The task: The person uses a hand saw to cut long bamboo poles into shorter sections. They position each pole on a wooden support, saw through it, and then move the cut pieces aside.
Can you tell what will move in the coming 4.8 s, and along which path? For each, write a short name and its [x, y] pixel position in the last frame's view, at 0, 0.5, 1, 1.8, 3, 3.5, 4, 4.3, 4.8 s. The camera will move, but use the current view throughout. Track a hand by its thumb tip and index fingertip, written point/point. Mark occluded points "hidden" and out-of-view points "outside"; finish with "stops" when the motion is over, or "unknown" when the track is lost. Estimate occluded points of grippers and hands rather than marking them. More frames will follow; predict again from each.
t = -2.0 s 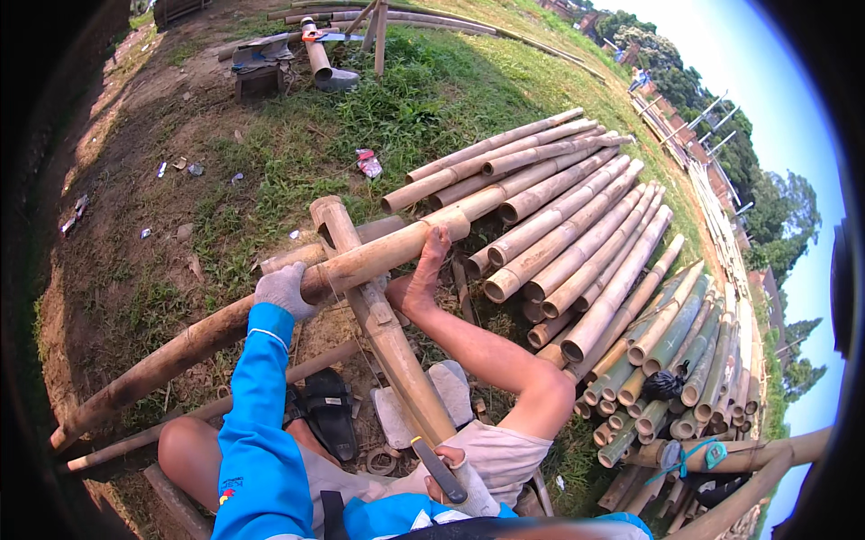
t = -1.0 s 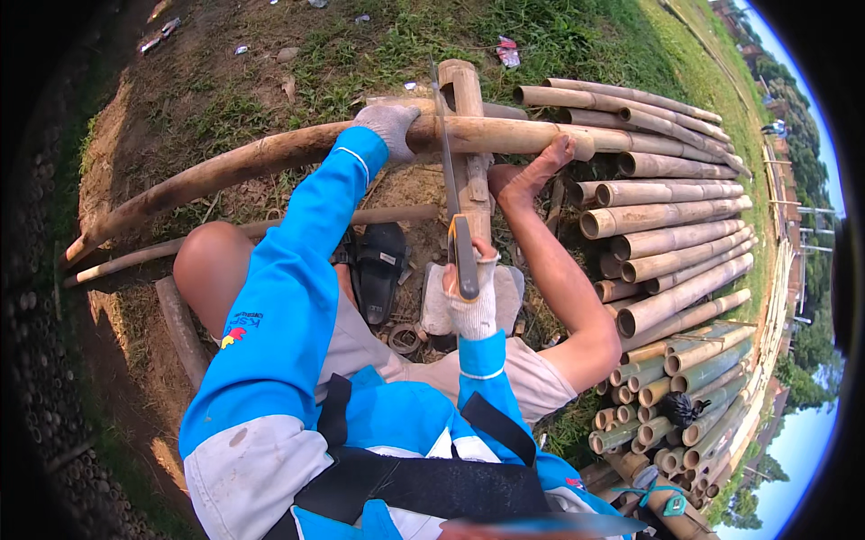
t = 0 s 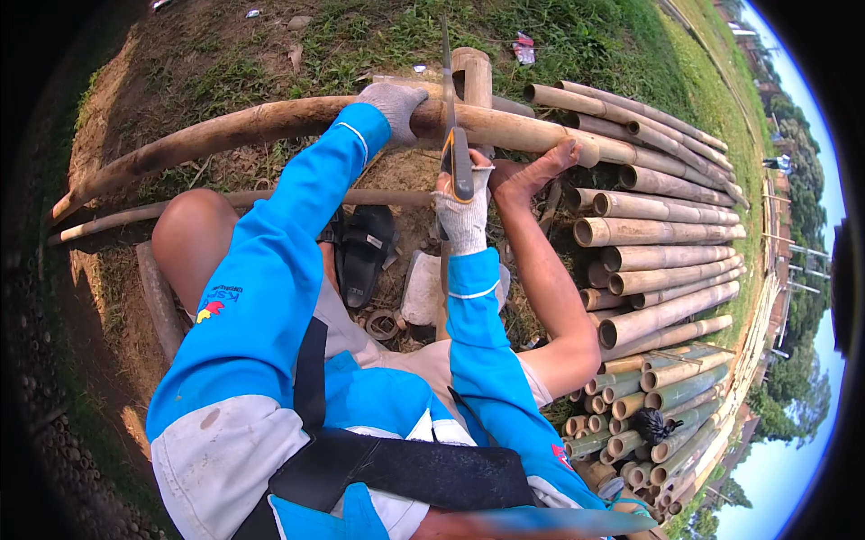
hand saw with yellow and black handle: [451, 124] [451, 213] [447, 284] [449, 128] [444, 195] [496, 155] [490, 201] [495, 150] [486, 221]
long thick bamboo pole: [270, 121] [275, 121] [271, 120] [281, 119] [283, 120] [317, 78] [310, 84] [301, 88] [296, 91]
left hand: [411, 138]/[417, 103] [411, 135]/[419, 102] [413, 135]/[417, 102] [411, 139]/[418, 102] [421, 134]/[426, 104] [463, 101]/[470, 63] [458, 105]/[462, 70] [459, 106]/[461, 71] [452, 112]/[457, 75]
right hand: [444, 189]/[464, 165] [438, 278]/[465, 256] [434, 354]/[463, 333] [437, 201]/[459, 178] [428, 261]/[453, 238] [474, 220]/[500, 194] [476, 271]/[497, 247] [489, 216]/[507, 195] [479, 289]/[500, 268]

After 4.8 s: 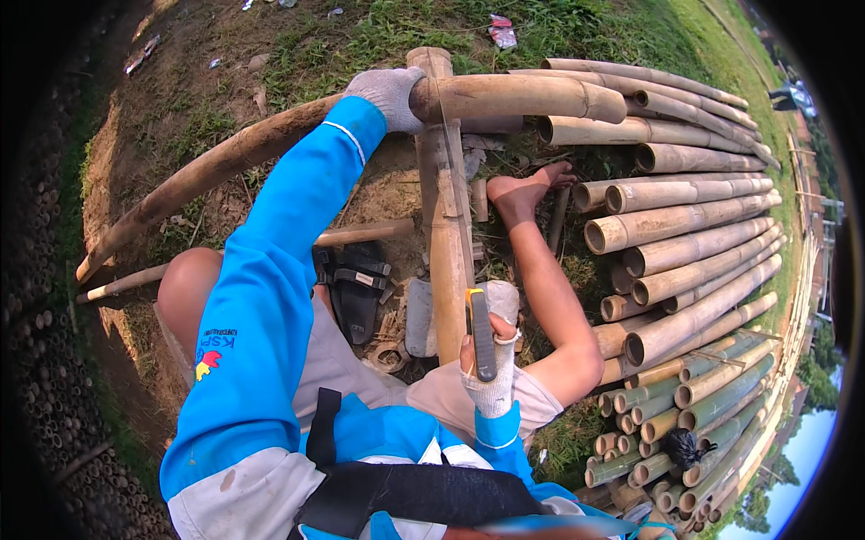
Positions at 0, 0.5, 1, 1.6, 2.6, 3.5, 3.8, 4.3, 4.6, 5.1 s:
hand saw with yellow and black handle: [465, 250] [463, 178] [451, 119] [448, 124] [452, 117] [462, 220] [442, 97] [448, 154] [457, 167] [441, 334]
long thick bamboo pole: [250, 146] [244, 143] [242, 145] [248, 137] [241, 138] [243, 138] [242, 139] [244, 136] [240, 137] [215, 155]
left hand: [419, 126]/[417, 82] [422, 115]/[419, 72] [423, 115]/[419, 70] [426, 111]/[420, 67] [421, 109]/[417, 67] [421, 111]/[418, 65] [424, 113]/[418, 65] [424, 114]/[416, 68] [424, 110]/[416, 65] [427, 109]/[422, 54]
right hand: [466, 327]/[485, 304] [461, 265]/[477, 240] [448, 194]/[463, 167] [448, 200]/[465, 175] [450, 195]/[468, 170] [461, 290]/[481, 264] [445, 175]/[461, 151] [450, 224]/[464, 199] [461, 247]/[479, 222] [469, 422]/[480, 404]

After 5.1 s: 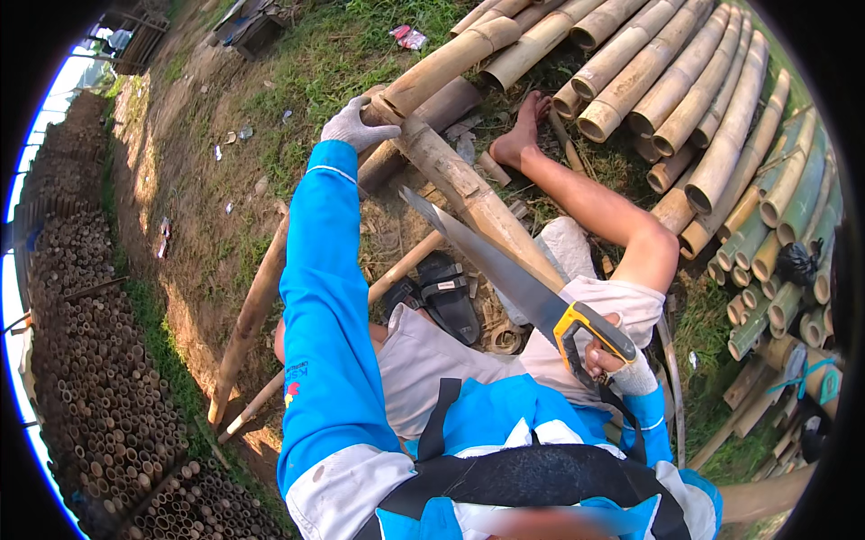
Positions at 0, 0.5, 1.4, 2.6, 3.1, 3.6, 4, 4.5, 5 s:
hand saw with yellow and black handle: [520, 288] [485, 275] [481, 270] stops
long thick bamboo pole: [274, 263] [302, 212] [302, 212] [299, 236] [236, 201] [178, 315] [154, 408] [313, 275] [336, 249]
short bamboo section: [443, 65] [462, 53] [702, 327] [677, 339] [671, 364] hidden hidden hidden hidden
thin split bamboo measuring stick: [376, 290] [376, 290] [376, 290] [376, 290] [376, 290] [376, 290] [376, 290] [376, 290] [287, 375]
left hand: [397, 134]/[364, 101] [433, 106]/[408, 76] [544, 211]/[546, 179] [283, 294]/[249, 275] [233, 286]/[196, 277] unknown
right hand: [586, 350]/[590, 330] [550, 326]/[569, 302] [698, 310]/[666, 260] [705, 330]/[706, 326] [540, 255]/[541, 226] [428, 246]/[422, 226] [322, 205]/[297, 237] [511, 95]/[486, 108] [413, 175]/[417, 147]

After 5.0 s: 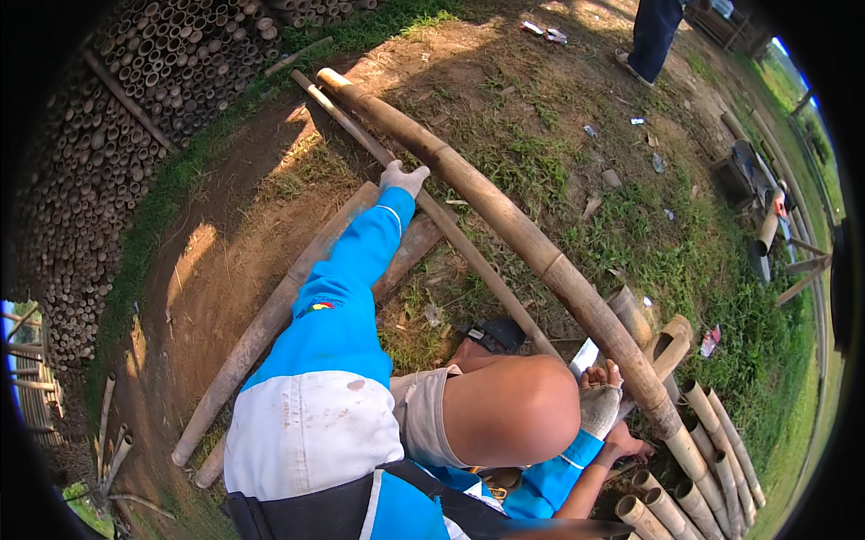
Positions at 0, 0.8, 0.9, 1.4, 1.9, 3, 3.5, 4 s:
long thick bamboo pole: [527, 240] [527, 240] [527, 240] [527, 240] [527, 240] [518, 246] [517, 222] [524, 224]
thin split bamboo measuring stick: [430, 205] [407, 219] [411, 210] [495, 228] [587, 289] [528, 229] [534, 202] [547, 213]
left hand: [425, 170]/[395, 161] [398, 190]/[394, 189] [393, 178]/[391, 177] [495, 227]/[496, 224] [530, 230]/[521, 237] [486, 172]/[479, 177] [472, 128]/[462, 140] [469, 129]/[420, 117]
right hand: [624, 375]/[639, 370] [546, 359]/[560, 336] [547, 357]/[559, 333] [619, 414]/[633, 393] [648, 388]/[659, 375] [658, 401]/[676, 395] [650, 358]/[669, 355] [639, 353]/[661, 351]

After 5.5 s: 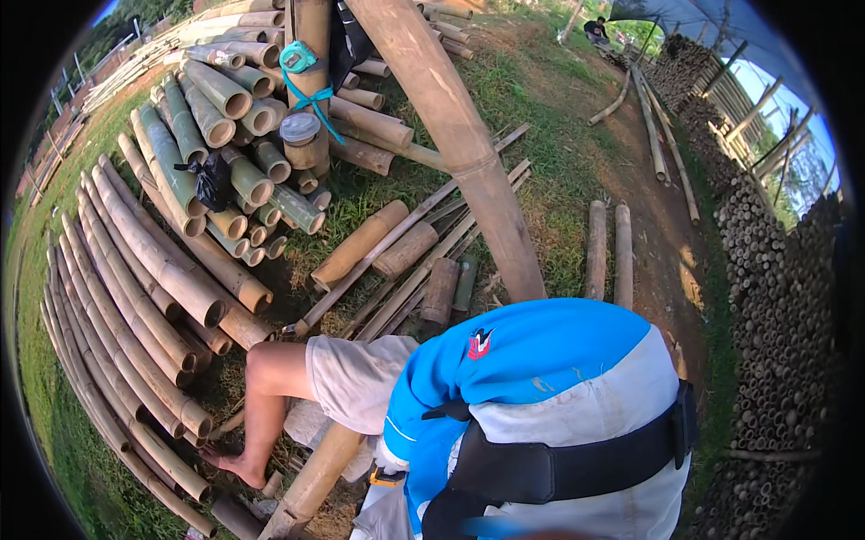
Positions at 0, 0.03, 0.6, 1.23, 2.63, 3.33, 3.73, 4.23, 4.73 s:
hand saw with yellow and black handle: [387, 483] [387, 483] [387, 483] [384, 487] [226, 495] [272, 515] outside outside [265, 529]
right hand: [400, 460]/[384, 460] [397, 460]/[381, 460] [390, 464]/[376, 466] [403, 435]/[380, 432] [260, 439]/[245, 434] [306, 464]/[282, 468] [275, 518]/[258, 523] [278, 512]/[262, 513] [295, 496]/[276, 497]

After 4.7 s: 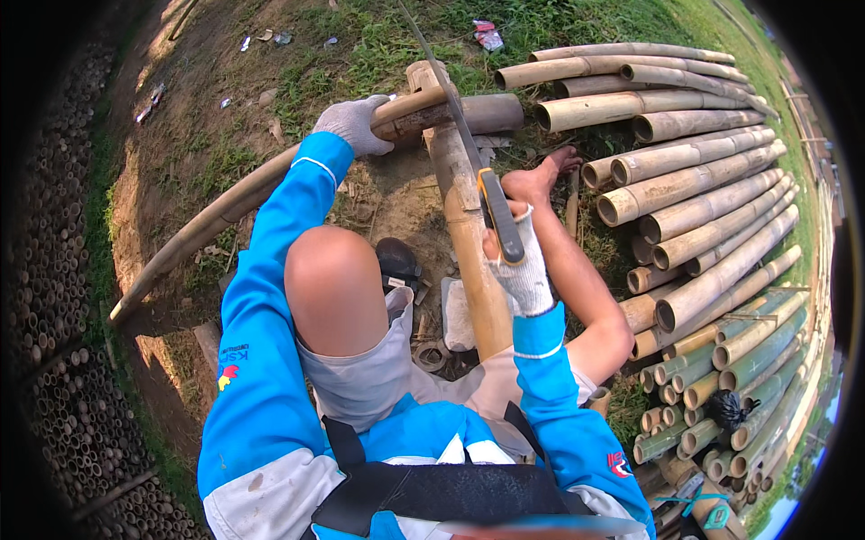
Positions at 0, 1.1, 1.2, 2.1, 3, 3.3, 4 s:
hand saw with yellow and black handle: [473, 155] [478, 128] [475, 123] [480, 118] [460, 109] [453, 116] [445, 82]
long thick bamboo pole: [254, 193] [240, 199] [237, 198] [268, 182] [254, 172] stops
thin split bamboo measuring stick: [251, 182] [316, 234] stops
left hand: [387, 147]/[387, 102] [347, 168]/[351, 120] [347, 169]/[353, 120] [200, 206]/[209, 220] [411, 132]/[408, 92] [421, 122]/[413, 89] [425, 125]/[417, 90]
right hand: [486, 238]/[500, 215] [484, 206]/[503, 184] [487, 205]/[506, 183] [494, 204]/[502, 179] [471, 177]/[489, 151] [463, 182]/[478, 152] [455, 154]/[470, 119]

